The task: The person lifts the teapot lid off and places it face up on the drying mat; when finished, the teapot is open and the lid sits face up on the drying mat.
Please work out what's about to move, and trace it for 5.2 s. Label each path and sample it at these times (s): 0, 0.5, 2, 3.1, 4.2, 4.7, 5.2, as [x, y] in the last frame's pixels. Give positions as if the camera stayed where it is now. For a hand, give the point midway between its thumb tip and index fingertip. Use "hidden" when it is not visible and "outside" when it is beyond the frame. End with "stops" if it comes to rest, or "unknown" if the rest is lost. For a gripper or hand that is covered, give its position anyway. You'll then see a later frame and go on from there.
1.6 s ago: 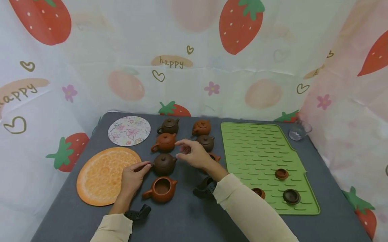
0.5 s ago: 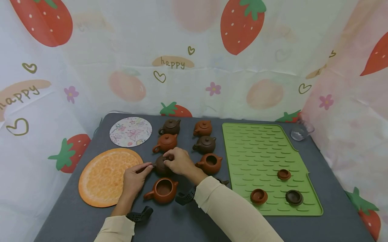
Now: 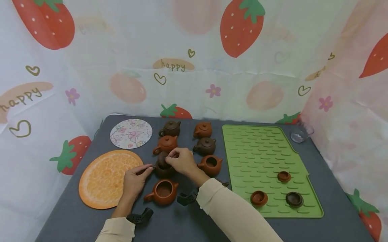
dark brown teapot lid: [163, 160] [168, 156] [195, 147] [240, 157] [256, 172] stops
right hand: [167, 155] [170, 148] [191, 144] [232, 155] [247, 170] stops

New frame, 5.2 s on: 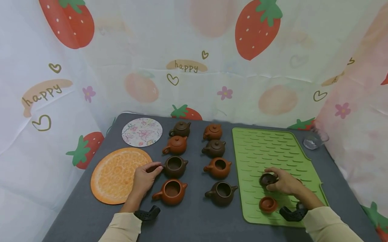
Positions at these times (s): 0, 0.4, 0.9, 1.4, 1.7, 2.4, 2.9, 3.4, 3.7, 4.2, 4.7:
left hand: [162, 161] [162, 152] [179, 136] [197, 132] [203, 133] [206, 140] [206, 143] stops
right hand: [258, 175] [259, 165] [255, 144] [240, 135] [229, 133] [215, 136] [212, 140] [212, 141] [214, 139] [216, 134] [217, 134]

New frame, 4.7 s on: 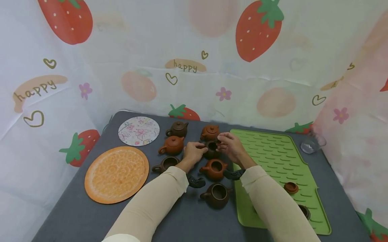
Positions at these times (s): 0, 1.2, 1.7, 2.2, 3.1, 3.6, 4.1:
small dark brown teapot lid: [219, 142] [225, 137] [234, 136] [247, 140] [267, 151] [274, 156] [279, 161]
right hand: [214, 135] [220, 137] [229, 136] [241, 139] [259, 149] [264, 152] [270, 156]

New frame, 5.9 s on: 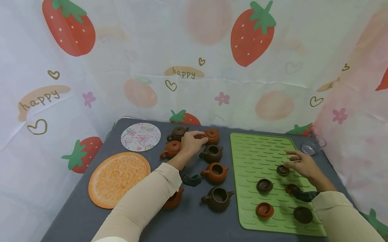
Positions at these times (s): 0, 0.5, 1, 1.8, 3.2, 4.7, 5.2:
left hand: [203, 135] [187, 125] [171, 129] [161, 145] [163, 152] stops
right hand: [275, 154] [271, 148] [263, 145] [254, 143] [202, 133] [175, 141] [172, 142]

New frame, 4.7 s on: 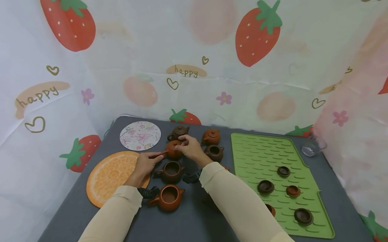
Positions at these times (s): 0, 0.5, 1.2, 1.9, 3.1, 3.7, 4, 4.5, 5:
red clay teapot lid: [175, 145] [174, 145] [173, 145] [174, 144] [182, 142] [193, 141] [200, 142] [214, 143] [234, 147]
right hand: [176, 141] [173, 142] [172, 142] [177, 143] [178, 138] [188, 138] [194, 139] [207, 142] [226, 144]

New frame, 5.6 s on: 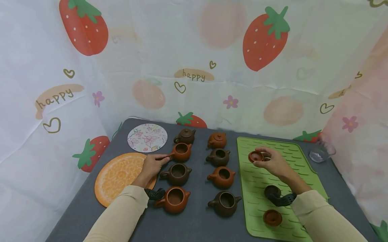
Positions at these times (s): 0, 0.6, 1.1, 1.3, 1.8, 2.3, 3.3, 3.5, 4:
red clay teapot lid: [256, 157] [264, 163] [266, 167] [265, 168] [264, 167] stops
left hand: [168, 154] [169, 154] [169, 154] [168, 154] [169, 153] [172, 138] [203, 135] [206, 136] [207, 139]
right hand: [247, 153] [254, 159] [257, 163] [256, 164] [256, 159] [260, 143] [235, 128] [229, 129] [218, 131]

